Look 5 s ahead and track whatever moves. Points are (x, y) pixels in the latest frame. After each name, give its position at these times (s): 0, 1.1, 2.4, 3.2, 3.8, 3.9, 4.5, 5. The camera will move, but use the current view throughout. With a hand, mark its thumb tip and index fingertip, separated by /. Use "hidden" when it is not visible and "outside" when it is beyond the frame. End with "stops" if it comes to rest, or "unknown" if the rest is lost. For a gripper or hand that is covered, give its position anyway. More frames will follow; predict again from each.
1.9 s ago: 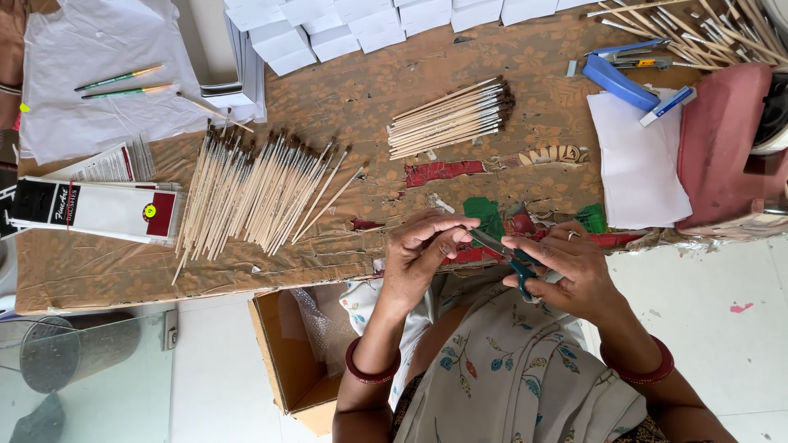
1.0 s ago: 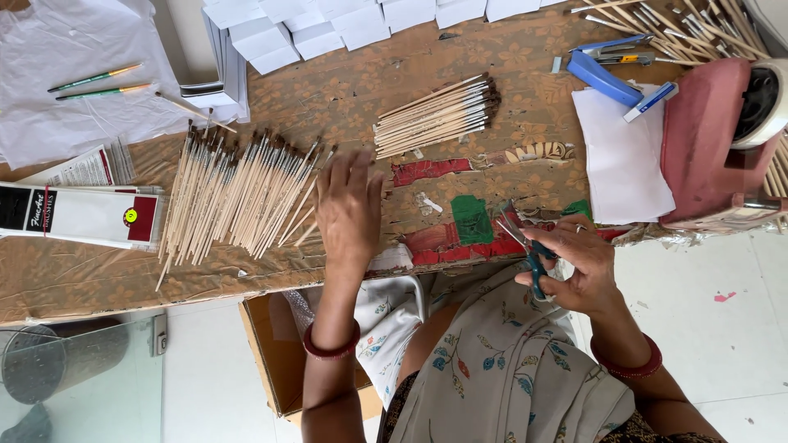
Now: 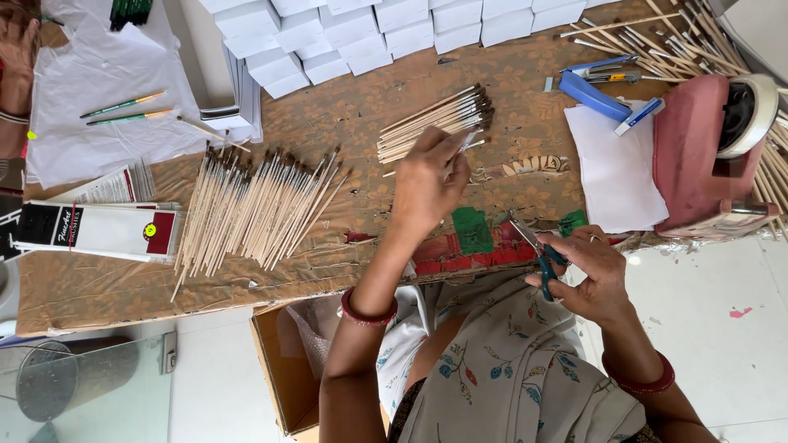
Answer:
teal-handled scissors: (540, 253) (514, 265) (514, 262) (507, 262) (503, 264) (503, 264) (547, 281) (530, 368)
wooden paintbrush: (443, 154) (427, 238) (419, 253) (416, 244) (417, 256) (417, 256) (367, 252) (368, 255)
left hand: (455, 159)/(467, 132) (447, 229)/(460, 221) (445, 234)/(454, 227) (441, 232)/(456, 219) (455, 243)/(465, 228) (455, 244)/(465, 230) (428, 221)/(433, 205) (421, 225)/(424, 213)
right hand: (529, 282)/(540, 237) (509, 288)/(509, 244) (516, 282)/(513, 241) (512, 282)/(503, 241) (509, 283)/(497, 242) (510, 283)/(497, 242) (531, 311)/(525, 251) (522, 403)/(491, 327)

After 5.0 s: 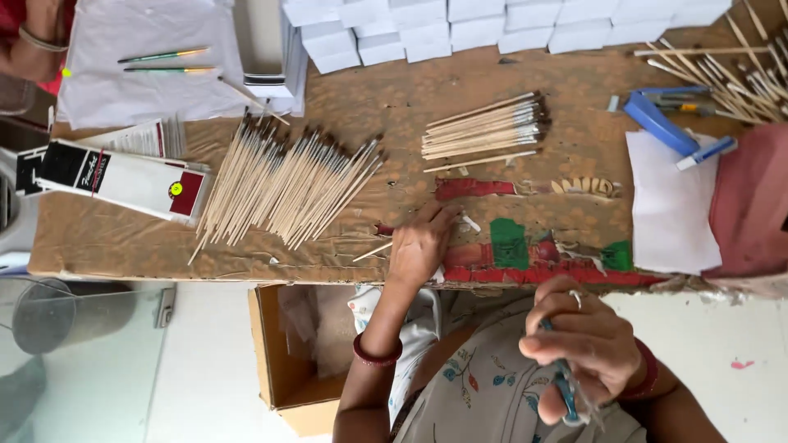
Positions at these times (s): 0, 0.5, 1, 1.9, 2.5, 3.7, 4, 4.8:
teal-handled scissors: (564, 381) (566, 378) (553, 384) (557, 376) (562, 403) (619, 413) (567, 412) (512, 305)
right hand: (551, 416)/(527, 335) (557, 391)/(569, 392) (552, 419)/(561, 406) (535, 401)/(553, 387) (560, 420)/(537, 388) (579, 429)/(600, 425) (563, 432)/(543, 399) (489, 324)/(490, 265)

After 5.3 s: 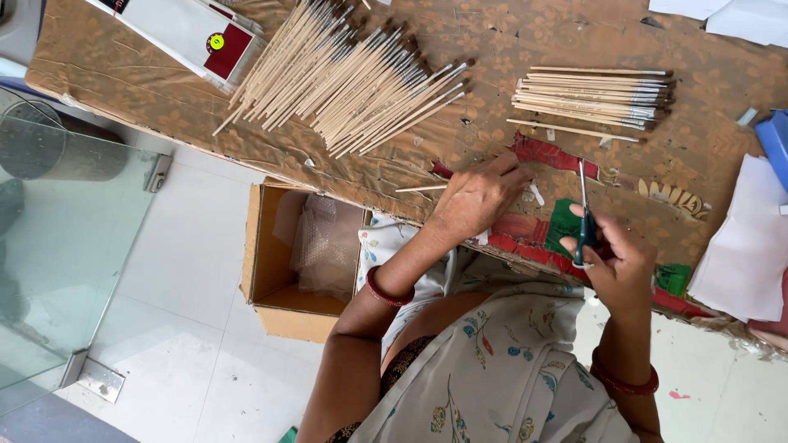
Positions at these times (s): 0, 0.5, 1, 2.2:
teal-handled scissors: (586, 221) (581, 226) (576, 226) (560, 225)
wooden paintbrush: (449, 187) (452, 191) (449, 191) (385, 158)
left hand: (523, 192)/(528, 180) (521, 192)/(528, 182) (520, 193)/(526, 182) (447, 133)/(464, 95)
right hand: (566, 243)/(581, 210) (574, 247)/(579, 211) (572, 246)/(576, 210) (547, 247)/(566, 212)

